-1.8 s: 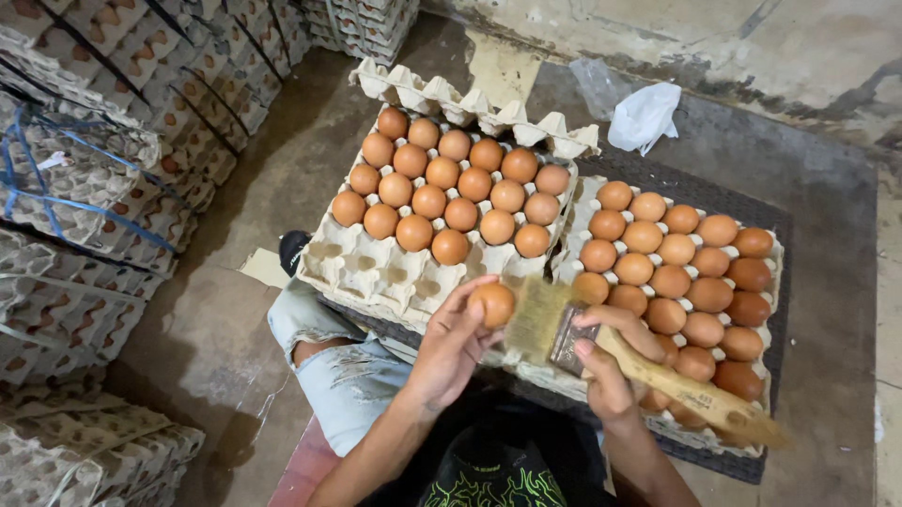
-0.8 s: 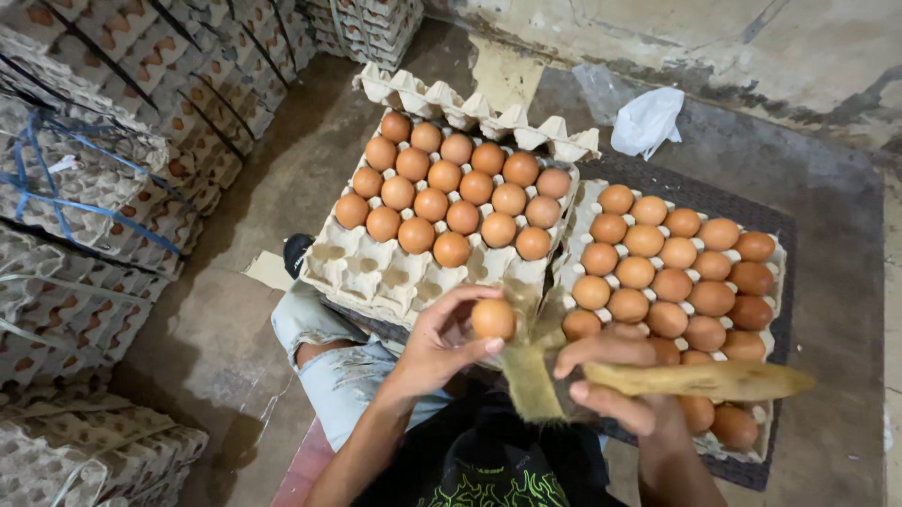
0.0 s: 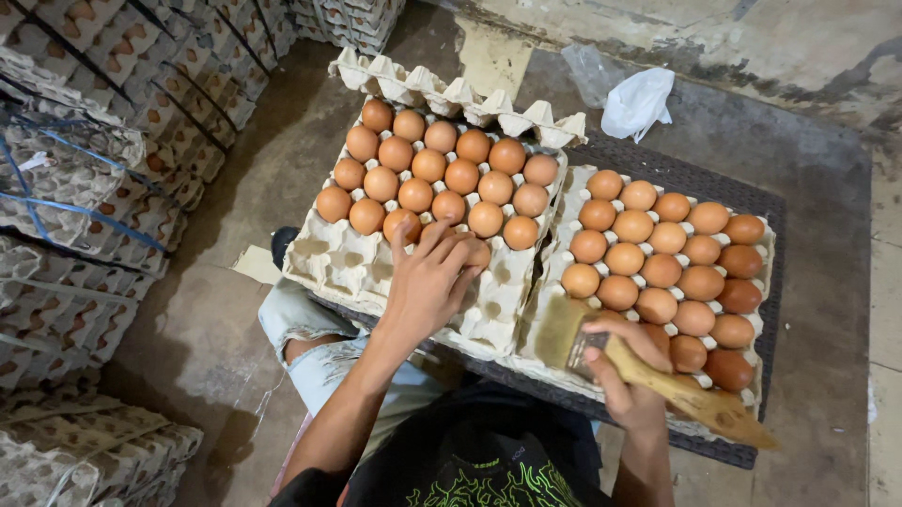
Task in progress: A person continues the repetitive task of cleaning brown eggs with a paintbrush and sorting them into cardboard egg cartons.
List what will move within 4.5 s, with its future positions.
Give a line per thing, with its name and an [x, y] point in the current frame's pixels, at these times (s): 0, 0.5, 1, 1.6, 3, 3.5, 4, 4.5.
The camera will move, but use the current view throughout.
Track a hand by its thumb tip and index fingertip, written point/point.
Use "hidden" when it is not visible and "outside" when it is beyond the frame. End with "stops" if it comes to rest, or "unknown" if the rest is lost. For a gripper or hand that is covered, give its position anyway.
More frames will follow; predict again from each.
wooden-handled paintbrush: [637, 370] [731, 371] [707, 366] [584, 342] [619, 304] [610, 313] [585, 350] [579, 337]
pale brown egg: hidden [606, 367] [588, 335] [468, 263] stops
left hand: [475, 276]/[472, 261] [599, 398]/[619, 342] [590, 370]/[589, 319] [457, 270]/[482, 248] [466, 280]/[476, 250] [466, 288]/[457, 254] [474, 292]/[481, 249] [459, 270]/[473, 240]
right hand: [592, 358]/[592, 336] [720, 354]/[798, 337] [695, 354]/[723, 334] [536, 324]/[531, 297] [569, 301]/[561, 277] [557, 304]/[547, 283] [528, 340]/[514, 326] [519, 335]/[500, 319]

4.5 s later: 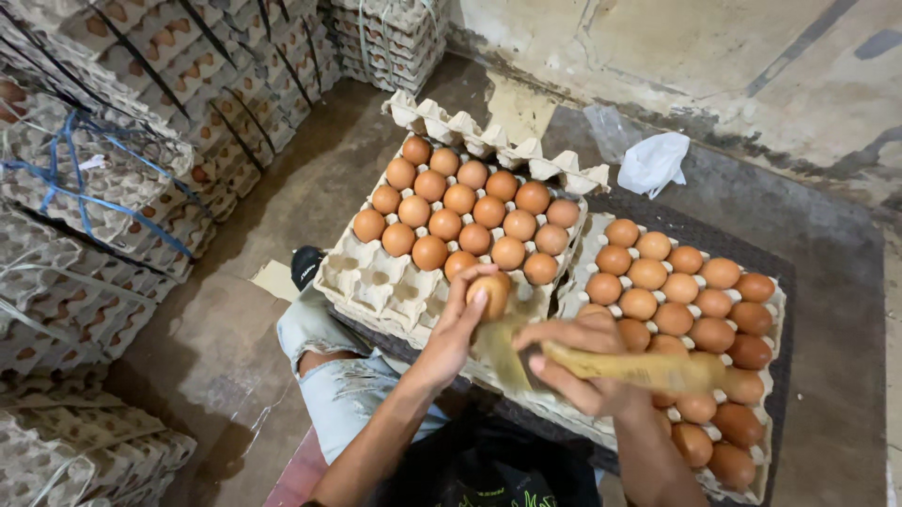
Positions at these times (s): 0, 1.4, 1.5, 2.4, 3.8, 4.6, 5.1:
wooden-handled paintbrush: [592, 366] [602, 341] [600, 349] [626, 343] [625, 357] [628, 372] [587, 408]
pale brown egg: [488, 294] [475, 292] [484, 293] [495, 303] [492, 293] [495, 297] [528, 295]
left hand: [482, 295]/[496, 270] [469, 288]/[488, 270] [471, 290]/[487, 271] [491, 305]/[503, 283] [487, 308]/[482, 277] [489, 303]/[490, 281] [545, 325]/[534, 281]
right hand: [535, 360]/[519, 343] [549, 329]/[533, 312] [544, 342]/[530, 325] [560, 353]/[547, 329] [568, 344]/[559, 324] [573, 351]/[559, 329] [539, 401]/[531, 386]

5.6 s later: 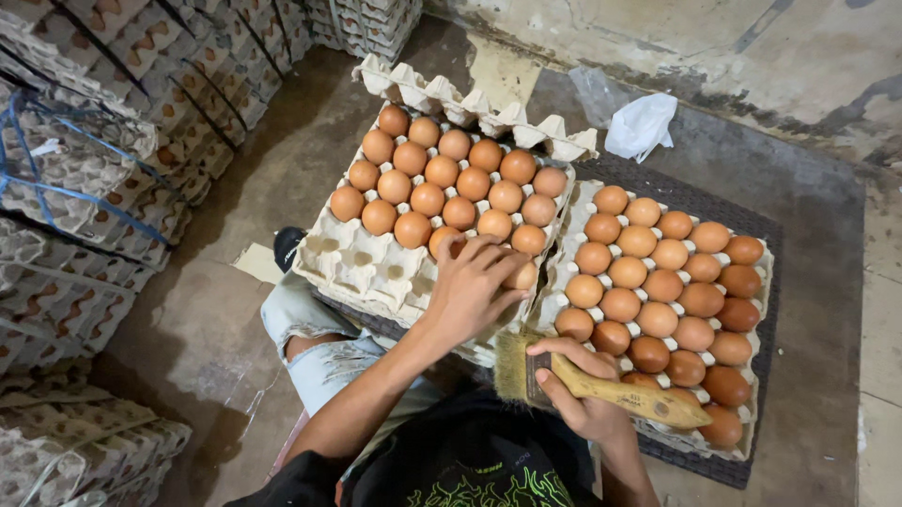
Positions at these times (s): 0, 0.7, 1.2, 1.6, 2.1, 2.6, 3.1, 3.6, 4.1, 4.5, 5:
wooden-handled paintbrush: [589, 386] [680, 435] [728, 410] [635, 385] [642, 366] [632, 350] [636, 349] [654, 337] [618, 376] [605, 372] [600, 360]
brown egg: [574, 324] [574, 324] [584, 318] [512, 287] [505, 296] [493, 288] [500, 292] [505, 298] [486, 286] [483, 282] [477, 285]
left hand: [530, 304]/[526, 265] [580, 354]/[584, 306] [584, 346]/[590, 300] [517, 297]/[524, 275] [505, 297]/[520, 287] [501, 289]/[507, 269] [499, 288]/[521, 268] [505, 301]/[519, 259] [497, 302]/[499, 274] [492, 302]/[494, 266] [482, 294]/[493, 275]
right hand: [540, 379]/[532, 360] [640, 417]/[647, 392] [712, 393]/[706, 407] [597, 370]/[597, 343] [595, 352]/[594, 329] [591, 316]/[594, 293] [595, 311]/[596, 285] [605, 302]/[599, 276] [559, 345]/[546, 335] [545, 347]/[535, 337] [540, 348]/[529, 334]

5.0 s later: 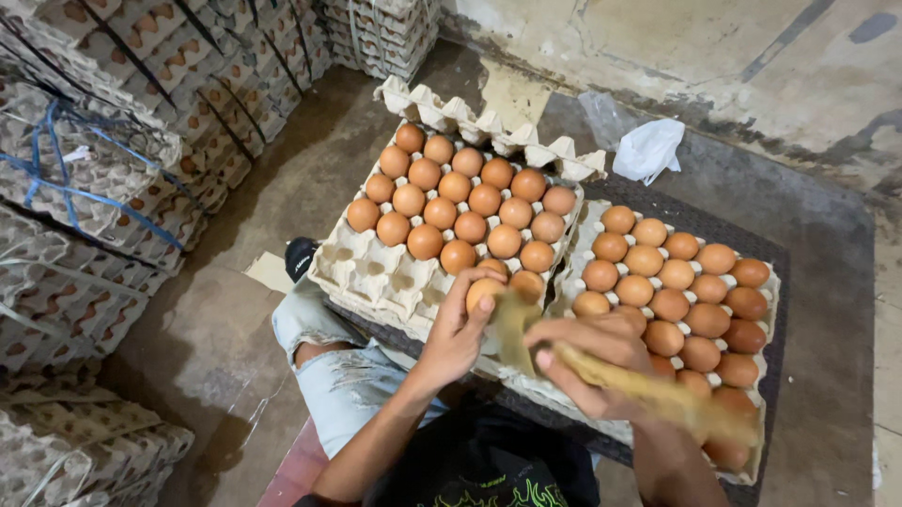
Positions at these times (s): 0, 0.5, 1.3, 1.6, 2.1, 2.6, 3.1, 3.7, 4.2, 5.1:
wooden-handled paintbrush: [603, 375] [609, 377] [608, 358] [623, 349] [617, 365] [640, 355] [577, 385] [581, 378] [581, 376] [689, 350]
brown egg: [486, 299] [488, 303] [487, 301] [489, 303] [490, 293] [491, 302] [467, 288] [341, 245] stops
left hand: [490, 307]/[501, 290] [498, 313]/[501, 289] [485, 302]/[501, 280] [477, 292]/[503, 279] [491, 302]/[500, 273] [503, 321]/[488, 279] [477, 308]/[467, 273] [363, 258]/[330, 244] [360, 260]/[335, 242] [603, 384]/[602, 344]
right hand: [546, 361]/[535, 347] [544, 369]/[532, 357] [544, 350]/[532, 333] [554, 348]/[542, 333] [556, 343]/[545, 325] [585, 333]/[580, 307] [528, 379]/[514, 360] [539, 370]/[529, 350] [540, 367]/[532, 348] [665, 326]/[680, 305]

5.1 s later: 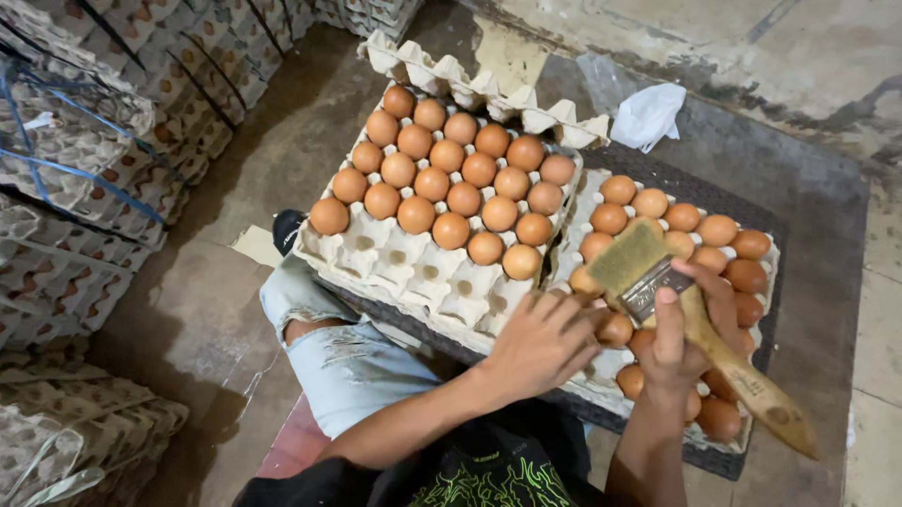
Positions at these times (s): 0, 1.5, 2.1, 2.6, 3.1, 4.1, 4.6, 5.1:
wooden-handled paintbrush: [693, 324] [599, 318] [604, 329] [615, 316] [627, 323] [609, 307] [623, 310] [635, 303]
brown egg: [613, 328] [469, 241] [488, 249] [485, 248] [477, 250] [487, 244] [479, 251] [486, 259]
left hand: [602, 359]/[602, 318] [465, 238]/[478, 219] [475, 242]/[490, 234] [492, 260]/[488, 221] [488, 272]/[484, 231] [481, 246]/[494, 221] [482, 251]/[492, 227] [477, 255]/[505, 238]
right hand: [669, 300]/[686, 277] [548, 291]/[547, 268] [555, 302]/[546, 276] [558, 302]/[547, 277] [561, 315]/[553, 291] [542, 300]/[530, 283] [559, 296]/[546, 283] [578, 293]/[568, 272]

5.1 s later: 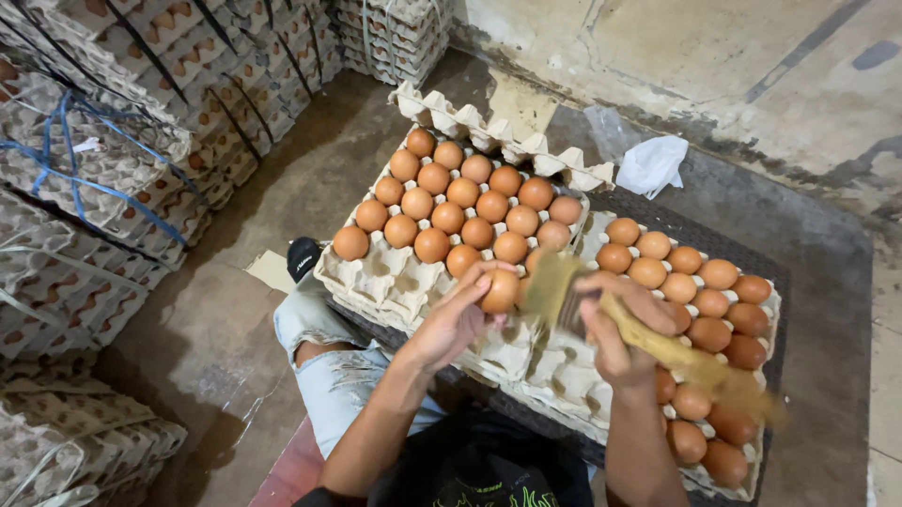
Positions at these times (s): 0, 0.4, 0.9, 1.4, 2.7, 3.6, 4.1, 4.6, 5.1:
wooden-handled paintbrush: [638, 335] [645, 360] [652, 341] [640, 340] [681, 348] [626, 357] [616, 368] [619, 373] [640, 376]
brown egg: [498, 290] [492, 291] [498, 289] [497, 284] [519, 288] [496, 273] [385, 247] [380, 259] [381, 258]
left hand: [490, 285]/[516, 270] [498, 302]/[498, 269] [501, 296]/[507, 266] [500, 289]/[514, 263] [537, 321]/[523, 267] [481, 280]/[499, 266] [410, 272]/[384, 240] [397, 277]/[387, 262] [471, 317]/[451, 301]
right hand: [584, 324]/[575, 304] [577, 342]/[567, 329] [589, 327]/[573, 307] [578, 321]/[569, 300] [610, 330]/[606, 305] [570, 336]/[563, 314] [565, 359]/[557, 341] [560, 357]/[554, 337] [594, 352]/[594, 327]

